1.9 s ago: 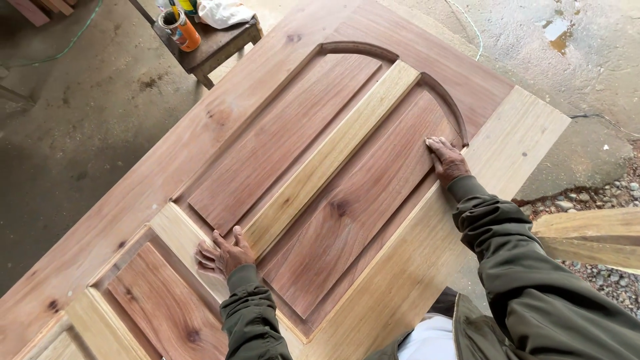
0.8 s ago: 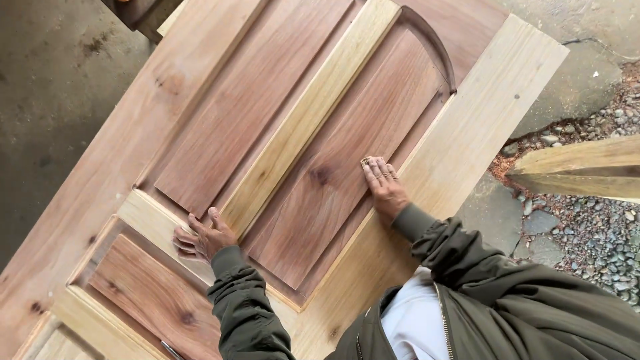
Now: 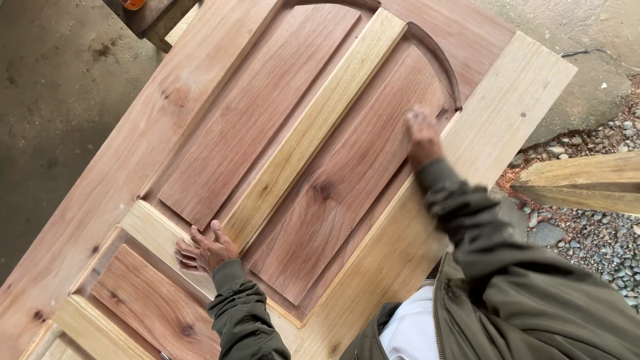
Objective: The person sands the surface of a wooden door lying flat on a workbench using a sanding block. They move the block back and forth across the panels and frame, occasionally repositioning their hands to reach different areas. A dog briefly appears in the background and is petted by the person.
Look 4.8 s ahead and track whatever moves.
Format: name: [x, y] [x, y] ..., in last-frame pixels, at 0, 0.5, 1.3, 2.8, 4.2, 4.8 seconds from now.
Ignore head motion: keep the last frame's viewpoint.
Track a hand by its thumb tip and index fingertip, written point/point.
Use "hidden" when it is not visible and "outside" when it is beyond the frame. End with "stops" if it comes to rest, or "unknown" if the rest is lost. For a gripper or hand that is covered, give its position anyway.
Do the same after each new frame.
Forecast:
small folded sandpaper block: [412, 113] [363, 167] [402, 100] [366, 119] [333, 226] [344, 208]
right hand: [414, 128]/[406, 111] [374, 184]/[362, 166] [408, 112]/[397, 95] [366, 132]/[360, 117] [350, 230]/[332, 225] [366, 213]/[349, 207]

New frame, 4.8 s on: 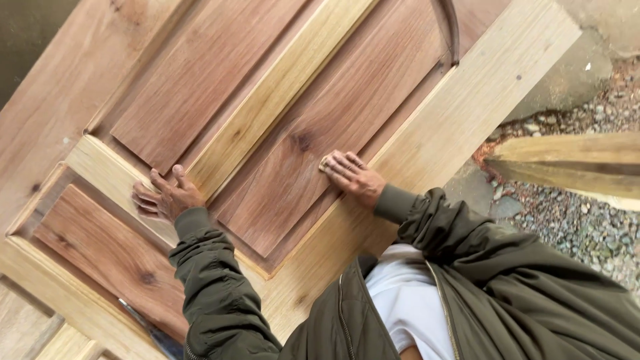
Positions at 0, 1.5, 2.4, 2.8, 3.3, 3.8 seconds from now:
small folded sandpaper block: [326, 163] [389, 131] [432, 76] [351, 122] [407, 6] outside
left hand: [177, 169]/[154, 174] [344, 239]/[324, 253] [342, 235]/[322, 255] [383, 135]/[354, 160] [394, 100]/[367, 128] [395, 96]/[365, 130]
right hand: [348, 170]/[331, 163] [402, 122]/[390, 131] [444, 68]/[436, 81] [369, 122]/[355, 125] outside/[411, 13] outside

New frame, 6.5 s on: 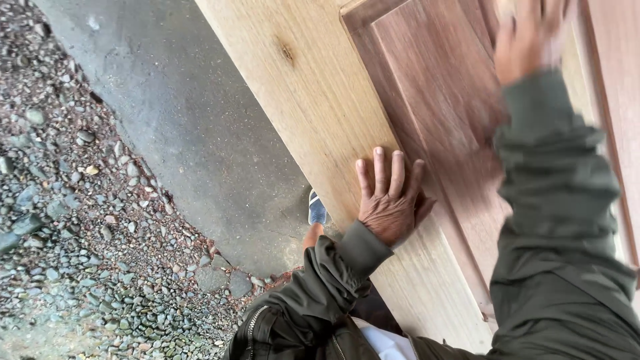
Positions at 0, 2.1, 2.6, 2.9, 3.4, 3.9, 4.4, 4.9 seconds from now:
small folded sandpaper block: hidden hidden hidden hidden [555, 118] [571, 185] [566, 188] [591, 251]

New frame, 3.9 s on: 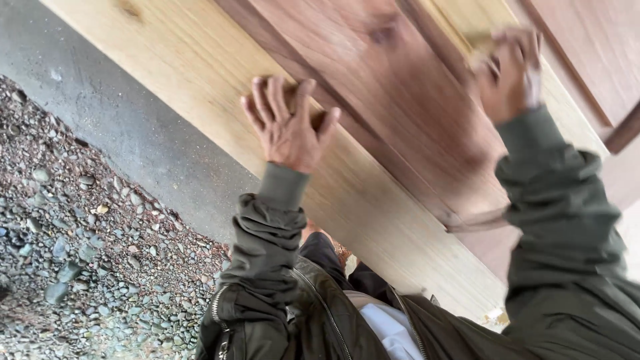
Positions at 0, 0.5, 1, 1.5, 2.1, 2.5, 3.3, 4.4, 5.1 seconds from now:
small folded sandpaper block: [482, 54] [481, 60] [536, 124] [554, 153] [562, 159] [566, 159] [574, 158] [495, 59] outside
left hand: [336, 110]/[310, 82] [336, 108]/[309, 81] [335, 106]/[309, 81] [339, 102]/[317, 80] [336, 100]/[313, 79] [336, 103]/[311, 81] [340, 101]/[319, 83] [333, 101]/[306, 79] [343, 104]/[300, 63]
right hand: [487, 53]/[493, 46] [477, 63]/[484, 68] [533, 132]/[533, 125] [546, 159]/[552, 149] [563, 156]/[563, 162] unknown

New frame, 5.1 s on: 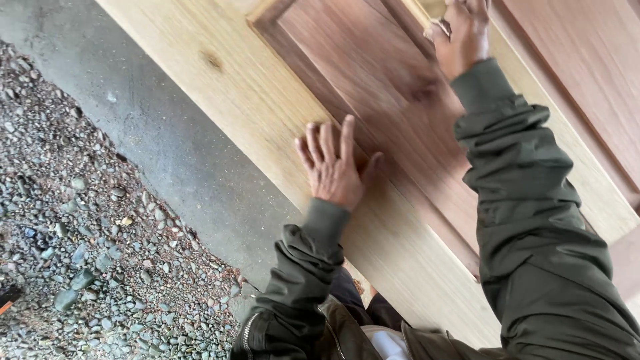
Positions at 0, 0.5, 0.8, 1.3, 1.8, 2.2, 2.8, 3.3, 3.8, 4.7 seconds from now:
small folded sandpaper block: [439, 26] [423, 4] [538, 154] [541, 255] [538, 305] [555, 323] [632, 332] [604, 271] [566, 251] [568, 213]
left hand: [381, 154]/[347, 117] [377, 164]/[353, 122] [378, 157]/[347, 121] [544, 259]/[541, 259] [548, 305]/[541, 302] [562, 326]/[552, 318] [627, 305]/[621, 305] [601, 250]/[592, 252] [584, 231]/[570, 231] [576, 213]/[562, 212]
right hand: [431, 26]/[447, 21] outside [527, 155]/[543, 159] [570, 256]/[553, 266] [546, 330]/[567, 312] [589, 331]/[577, 331] outside outside [616, 263]/[613, 256] outside

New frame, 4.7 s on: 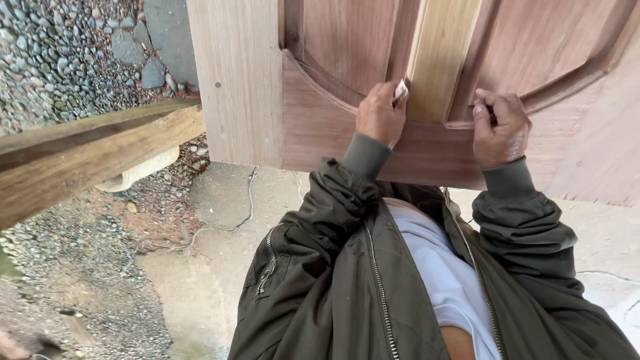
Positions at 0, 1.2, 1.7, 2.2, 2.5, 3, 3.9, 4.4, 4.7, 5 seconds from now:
small folded sandpaper block: [401, 91] [410, 99] [412, 88] [418, 47] outside hidden hidden hidden [422, 36] [417, 110]
left hand: [405, 93]/[398, 89] [402, 111]/[406, 91] [407, 95]/[407, 81] [407, 54]/[412, 44] outside unknown

